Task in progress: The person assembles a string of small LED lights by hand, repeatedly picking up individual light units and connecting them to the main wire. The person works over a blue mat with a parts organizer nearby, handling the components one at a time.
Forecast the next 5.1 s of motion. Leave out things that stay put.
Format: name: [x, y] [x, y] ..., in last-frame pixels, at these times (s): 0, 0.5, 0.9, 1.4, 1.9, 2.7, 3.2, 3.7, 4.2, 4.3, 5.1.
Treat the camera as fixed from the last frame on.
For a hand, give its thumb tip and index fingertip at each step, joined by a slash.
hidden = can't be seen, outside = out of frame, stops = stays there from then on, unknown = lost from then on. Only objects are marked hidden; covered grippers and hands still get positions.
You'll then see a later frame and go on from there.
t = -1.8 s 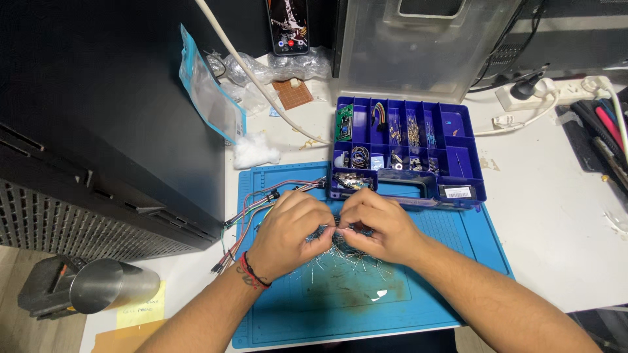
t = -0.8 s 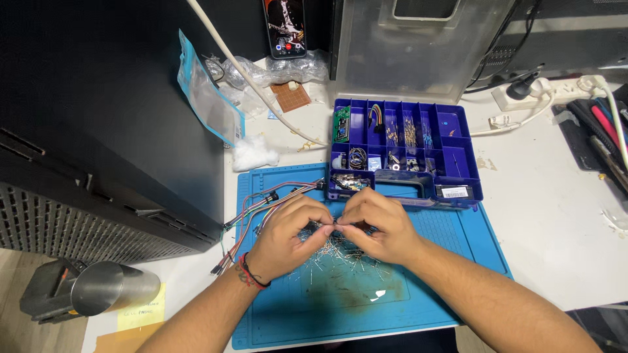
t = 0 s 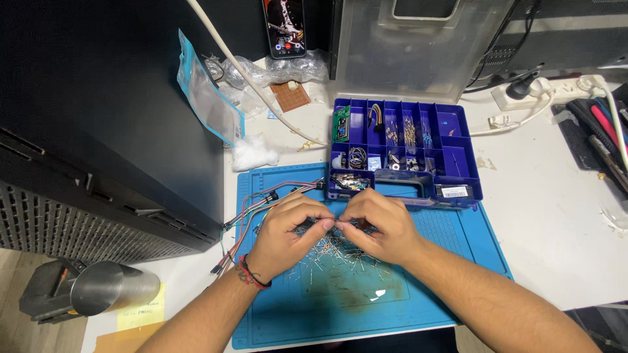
small blue resistor: [336, 222] [336, 222] [335, 222] [334, 224] [338, 219] [339, 217] [341, 217] [342, 215] [345, 217] [348, 214] [425, 130]
right hand: [338, 220]/[341, 221] [337, 221]/[339, 222] [339, 220]/[343, 221] [336, 225]/[338, 221] [341, 214]/[340, 213] [349, 209]/[349, 212] [348, 210]/[353, 212] [349, 210]/[352, 210] [347, 215]/[350, 214] [351, 210]/[354, 210] [426, 131]/[430, 131]

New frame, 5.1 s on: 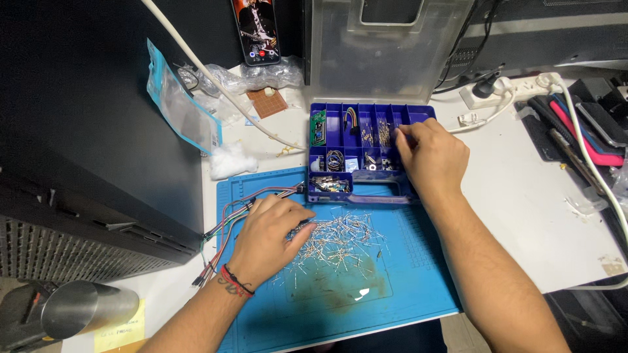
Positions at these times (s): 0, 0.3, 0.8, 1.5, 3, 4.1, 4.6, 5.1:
left hand: [312, 226]/[313, 217] [314, 230]/[314, 220] [318, 249]/[317, 221] [312, 234]/[311, 233] [311, 227]/[310, 220] [316, 230]/[317, 226] [316, 227]/[316, 223] [315, 225]/[316, 223]
right hand: [399, 131]/[403, 132] [399, 132]/[402, 131] [405, 126]/[423, 114] [345, 209]/[370, 213] [323, 229]/[326, 219] [321, 228]/[320, 228] [322, 219]/[319, 221] [319, 222]/[320, 225]

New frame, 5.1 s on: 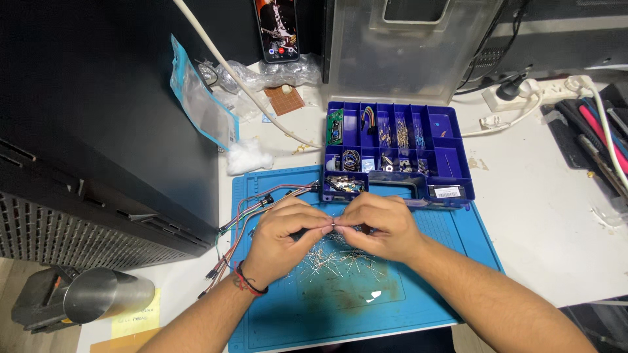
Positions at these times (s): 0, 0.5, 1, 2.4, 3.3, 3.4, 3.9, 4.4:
small blue resistor: [334, 225] [333, 222] [334, 223] [332, 225] [331, 215] [336, 208] [413, 133] hidden
left hand: [330, 224]/[332, 223] [328, 222]/[332, 221] [329, 223]/[333, 219] [328, 223]/[329, 222] [323, 219]/[326, 214] [324, 219]/[325, 206] [329, 226]/[329, 216] [329, 248]/[333, 229]
right hand: [335, 222]/[335, 224] [336, 219]/[335, 219] [336, 217]/[334, 217] [337, 223]/[338, 223] [338, 211]/[338, 211] [344, 203]/[344, 204] [413, 134]/[422, 136] [406, 135]/[412, 123]

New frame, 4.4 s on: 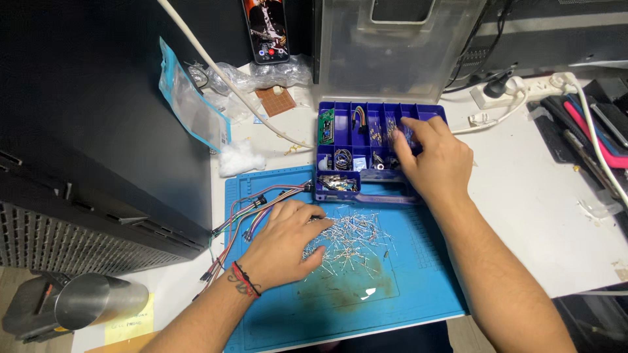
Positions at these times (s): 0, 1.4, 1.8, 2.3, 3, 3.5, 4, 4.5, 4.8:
small blue resistor: hidden [327, 224] [328, 222] [333, 213] hidden hidden hidden hidden hidden
left hand: [323, 247]/[327, 228] [322, 224]/[323, 221] [321, 223]/[321, 220] [316, 217]/[319, 212] [320, 223]/[320, 216] [330, 265]/[347, 240] [329, 250]/[327, 246] [331, 254]/[331, 239] [331, 247]/[328, 240]
right hand: [397, 134]/[403, 122] [332, 227]/[336, 220] [333, 222]/[338, 222] [337, 212]/[339, 210] [398, 136]/[423, 106] [355, 226]/[360, 226] [363, 239]/[365, 226] [361, 235]/[359, 226] [361, 236]/[354, 225]

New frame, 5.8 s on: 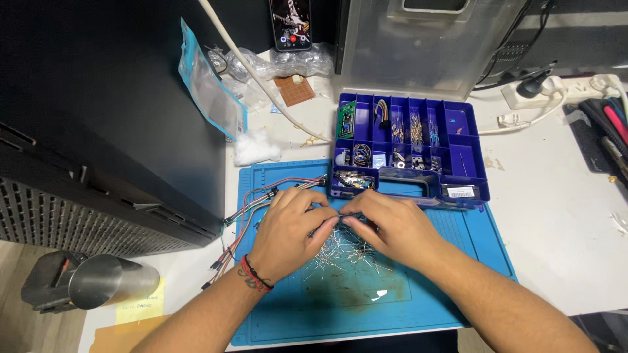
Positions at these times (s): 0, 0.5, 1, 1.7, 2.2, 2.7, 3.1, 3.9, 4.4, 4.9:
left hand: [335, 219]/[334, 217] [336, 219]/[339, 214] [336, 219]/[339, 214] [338, 221]/[340, 216] [336, 220]/[337, 216] [335, 218]/[336, 217] [334, 217]/[337, 216] [343, 230]/[343, 225] [340, 226]/[343, 224] [337, 223]/[343, 220]

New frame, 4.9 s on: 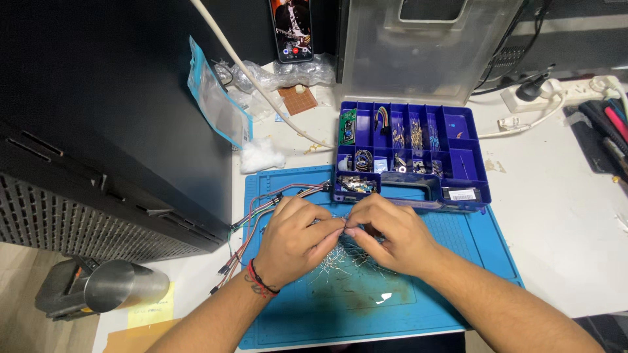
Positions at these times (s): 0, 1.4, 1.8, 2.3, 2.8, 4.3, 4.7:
small blue resistor: [345, 227] [345, 226] [344, 224] [428, 146] hidden hidden hidden
left hand: [338, 227]/[344, 224] [336, 223]/[339, 222] [335, 222]/[338, 218] [339, 226]/[339, 216] [334, 222]/[336, 218] [279, 215]/[273, 217] [301, 218]/[296, 220]
right hand: [349, 227]/[347, 226] [349, 224]/[351, 226] [350, 222]/[350, 225] [430, 146]/[434, 149] [438, 140]/[454, 127] [352, 229]/[350, 228] [352, 227]/[342, 213]

